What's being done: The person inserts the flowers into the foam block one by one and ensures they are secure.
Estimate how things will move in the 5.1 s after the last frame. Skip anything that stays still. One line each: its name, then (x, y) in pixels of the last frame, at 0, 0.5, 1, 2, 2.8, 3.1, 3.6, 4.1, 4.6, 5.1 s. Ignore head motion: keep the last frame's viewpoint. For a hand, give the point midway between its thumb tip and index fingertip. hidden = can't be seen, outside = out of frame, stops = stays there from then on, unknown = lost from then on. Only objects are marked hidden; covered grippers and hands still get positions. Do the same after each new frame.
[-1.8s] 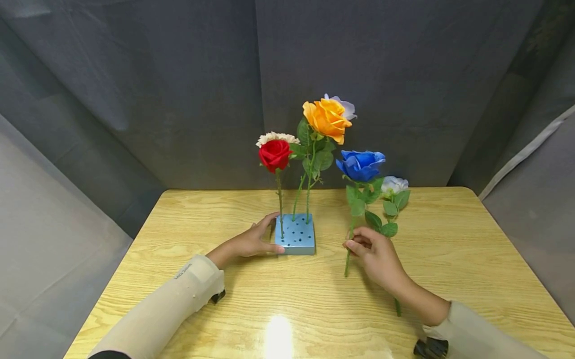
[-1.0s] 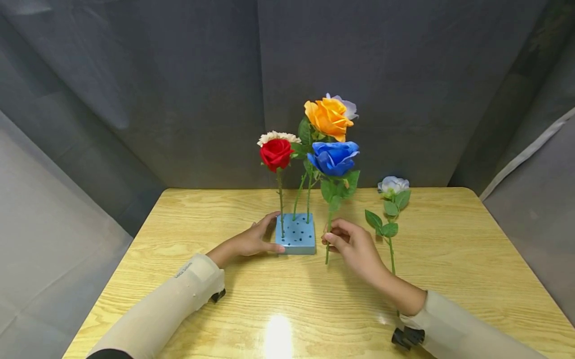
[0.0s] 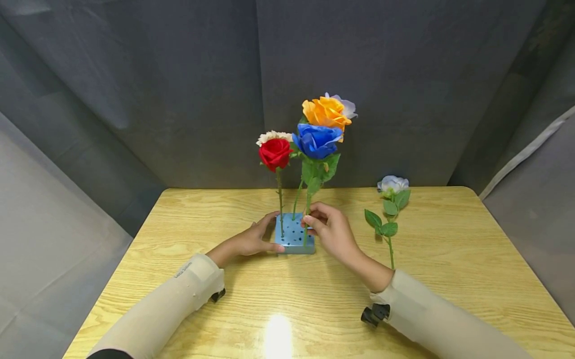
blue artificial rose: (314, 174) (311, 173) (307, 174) (305, 178) (301, 188) stops
right hand: (310, 216) (306, 212) (303, 213) (301, 220) (300, 230) (301, 232) (300, 231) (300, 227) (307, 221) (318, 222)

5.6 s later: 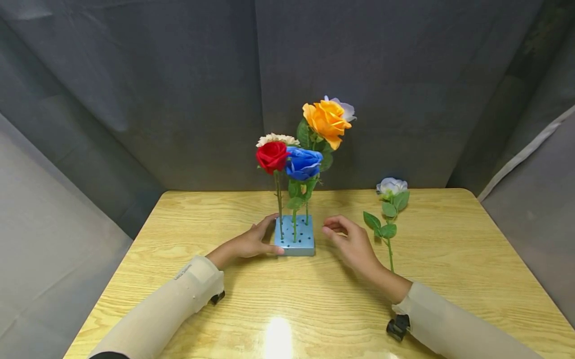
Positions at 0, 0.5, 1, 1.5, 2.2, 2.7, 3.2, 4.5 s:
right hand: (330, 225) (344, 226) (357, 230) (370, 233) (386, 244) (394, 250) (396, 259) (399, 266)

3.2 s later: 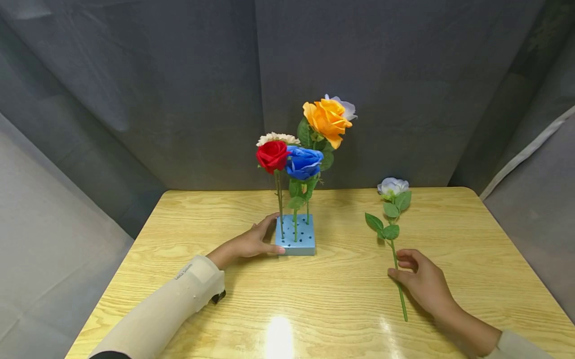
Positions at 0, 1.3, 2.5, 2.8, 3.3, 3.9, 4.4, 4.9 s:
pale lavender-white artificial rose: (390, 229) (389, 225) (375, 211) (371, 203) (369, 185) (378, 161) (372, 143) (354, 144)
right hand: (397, 258) (400, 265) (386, 259) (382, 253) (374, 242) (369, 227) (357, 217) (339, 214)

